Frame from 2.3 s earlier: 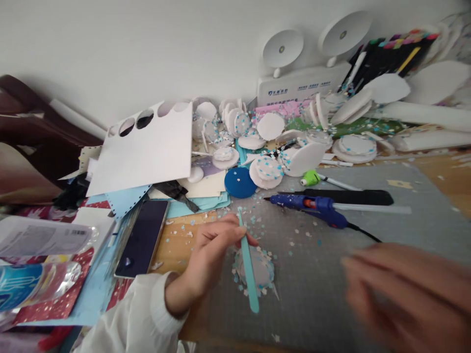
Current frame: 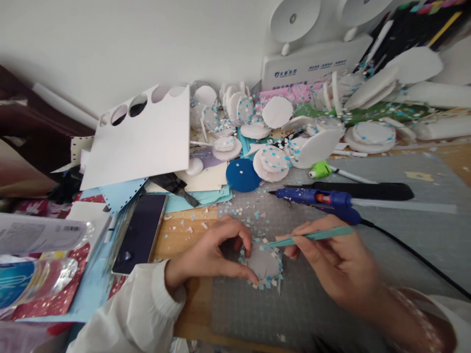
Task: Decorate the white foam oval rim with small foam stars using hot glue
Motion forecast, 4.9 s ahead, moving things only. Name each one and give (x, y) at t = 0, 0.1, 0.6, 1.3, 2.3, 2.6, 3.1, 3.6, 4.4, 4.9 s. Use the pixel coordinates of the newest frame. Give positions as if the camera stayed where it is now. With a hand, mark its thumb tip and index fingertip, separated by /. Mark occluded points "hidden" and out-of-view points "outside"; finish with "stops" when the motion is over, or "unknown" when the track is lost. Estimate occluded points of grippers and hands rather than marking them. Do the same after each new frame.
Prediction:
teal tweezers: (311, 237) (311, 237) (309, 237) (310, 233) (333, 274) (326, 276) (323, 272) (359, 247) (369, 255) (345, 235)
white foam oval with star-covered rim: (263, 263) (263, 263) (263, 262) (264, 262) (264, 262) (263, 263) (263, 260) (261, 254) (251, 244) (221, 232)
left hand: (261, 286)/(247, 257) (261, 287)/(247, 258) (261, 284)/(252, 259) (262, 276)/(252, 258) (258, 264)/(251, 256) (259, 264)/(252, 257) (258, 263)/(252, 256) (261, 269)/(249, 245) (260, 275)/(253, 222) (219, 262)/(212, 209)
right hand: (298, 239)/(298, 241) (298, 238)/(298, 240) (298, 237)/(298, 239) (301, 237)/(300, 235) (304, 269)/(297, 265) (300, 268)/(285, 270) (302, 265)/(291, 266) (326, 242)/(332, 237) (359, 240)/(352, 250) (316, 239)/(332, 231)

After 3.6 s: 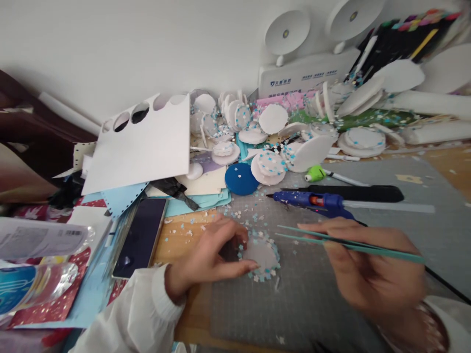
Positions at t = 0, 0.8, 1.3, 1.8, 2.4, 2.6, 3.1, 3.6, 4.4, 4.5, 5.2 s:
teal tweezers: (350, 246) (359, 253) (337, 235) (306, 239) (316, 251) (318, 250) (329, 247) (305, 259) (340, 270) (324, 264) (286, 260)
white foam oval with star-covered rim: (260, 256) (250, 247) (221, 234) (248, 252) (276, 236) (281, 232) (306, 250) (264, 259) (219, 276) (219, 276) (217, 280)
left hand: (259, 270)/(247, 247) (259, 276)/(252, 224) (219, 262)/(211, 212) (248, 285)/(238, 221) (291, 276)/(278, 267) (273, 281)/(265, 278) (167, 292)/(166, 288) (280, 325)/(248, 235) (230, 289)/(224, 244) (230, 290)/(224, 245) (231, 299)/(223, 251)
right hand: (321, 242)/(324, 237) (350, 240)/(344, 249) (310, 239)/(325, 231) (290, 237)/(291, 244) (299, 248)/(304, 261) (301, 244)/(316, 263) (322, 248)/(310, 256) (281, 268)/(293, 278) (335, 248)/(302, 262) (312, 251)/(291, 263) (265, 249)/(259, 253)

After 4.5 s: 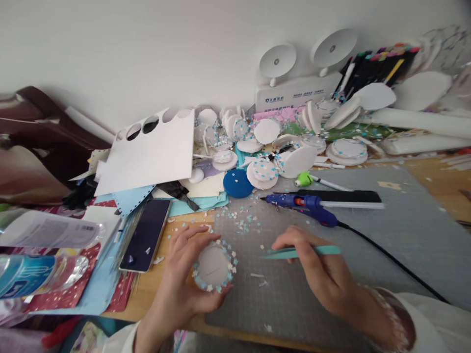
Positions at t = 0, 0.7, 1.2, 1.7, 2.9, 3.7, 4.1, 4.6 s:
teal tweezers: (302, 253) (274, 253) (293, 254) (309, 249) (304, 269) (316, 264) (288, 249) (243, 249)
white foam oval with star-covered rim: (215, 266) (213, 270) (223, 269) (252, 263) (251, 259) (255, 260) (252, 246) (252, 246)
small blue foam star: hidden hidden (255, 232) (262, 221) (254, 237) (265, 226) (262, 227) (231, 229)
left hand: (224, 280)/(219, 239) (225, 288)/(219, 244) (235, 290)/(230, 242) (262, 309)/(262, 230) (252, 239)/(257, 241) (248, 239)/(249, 239) (245, 230)/(248, 227) (245, 239)/(239, 263)
right hand: (293, 243)/(276, 253) (256, 245)/(251, 247) (276, 244)/(272, 247) (289, 240)/(289, 237) (291, 257)/(288, 269) (298, 254)/(292, 257) (296, 258)/(284, 266) (250, 280)/(240, 282)

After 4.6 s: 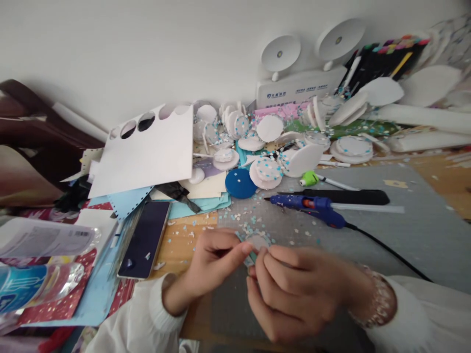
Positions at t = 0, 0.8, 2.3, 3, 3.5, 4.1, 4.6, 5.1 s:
blue hot glue gun: (309, 205) (305, 205) (330, 230) (309, 206) (312, 204) stops
teal tweezers: (251, 256) (235, 257) (246, 279) (247, 276) (254, 286) (329, 285) (328, 248) (321, 253)
small blue foam star: (237, 233) (233, 212) (262, 233) (249, 229) (243, 226) (283, 236) (272, 227) (265, 240)
left hand: (254, 246)/(248, 270) (237, 224)/(230, 243) (257, 252)/(246, 270) (252, 240)/(231, 265) (247, 231)/(248, 258) (250, 235)/(252, 251) (248, 241)/(253, 239) (253, 244)/(254, 246)
right hand: (261, 290)/(249, 292) (310, 220)/(315, 205) (309, 230)/(315, 225) (309, 215)/(311, 206) unknown

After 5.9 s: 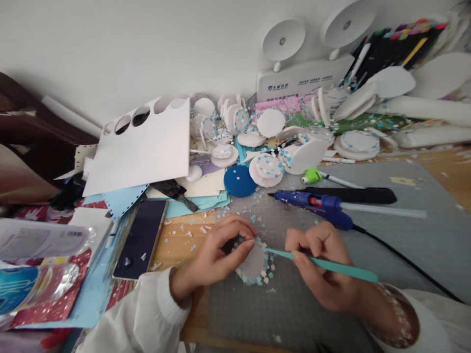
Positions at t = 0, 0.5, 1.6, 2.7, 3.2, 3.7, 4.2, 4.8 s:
teal tweezers: (322, 264) (325, 267) (313, 250) (309, 246) (309, 248) (318, 248) (363, 254) (359, 265)
left hand: (253, 244)/(254, 247) (256, 241)/(255, 247) (256, 241)/(256, 247) (257, 247)/(256, 253) (257, 250)/(257, 257) (256, 249)/(255, 257) (260, 249)/(258, 254) (254, 237)/(257, 239)
right hand: (296, 248)/(313, 258) (297, 253)/(314, 261) (292, 239)/(303, 247) (289, 235)/(302, 243) (291, 239)/(305, 247) (301, 235)/(312, 244) (325, 239)/(332, 240) (332, 255)/(330, 258)

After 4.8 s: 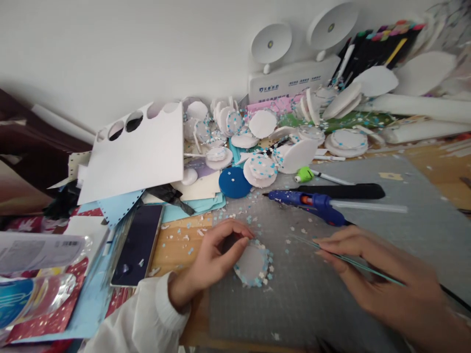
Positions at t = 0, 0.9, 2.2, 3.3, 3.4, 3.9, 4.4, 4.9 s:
blue hot glue gun: (307, 202) (307, 202) (307, 202) (307, 202) (307, 202) (303, 201) (323, 209) (316, 213)
teal tweezers: (350, 261) (346, 255) (306, 254) (252, 263) (232, 255) (224, 259) (229, 261) (235, 266)
small white foam star: hidden (276, 228) (251, 242) (227, 216) (223, 207) (243, 217) (248, 222) (256, 229)
left hand: (250, 238)/(252, 240) (252, 242)/(258, 242) (255, 245)/(261, 247) (233, 228)/(240, 241) (227, 221)/(232, 237) (238, 226)/(235, 249) (245, 233)/(240, 254) (251, 241)/(246, 262)
right hand: (325, 253)/(322, 255) (317, 249)/(318, 249) (291, 250)/(290, 256) (277, 278)/(254, 270) (301, 274)/(279, 275) (299, 215)/(303, 206) (306, 220)/(317, 233) (306, 225)/(314, 230)

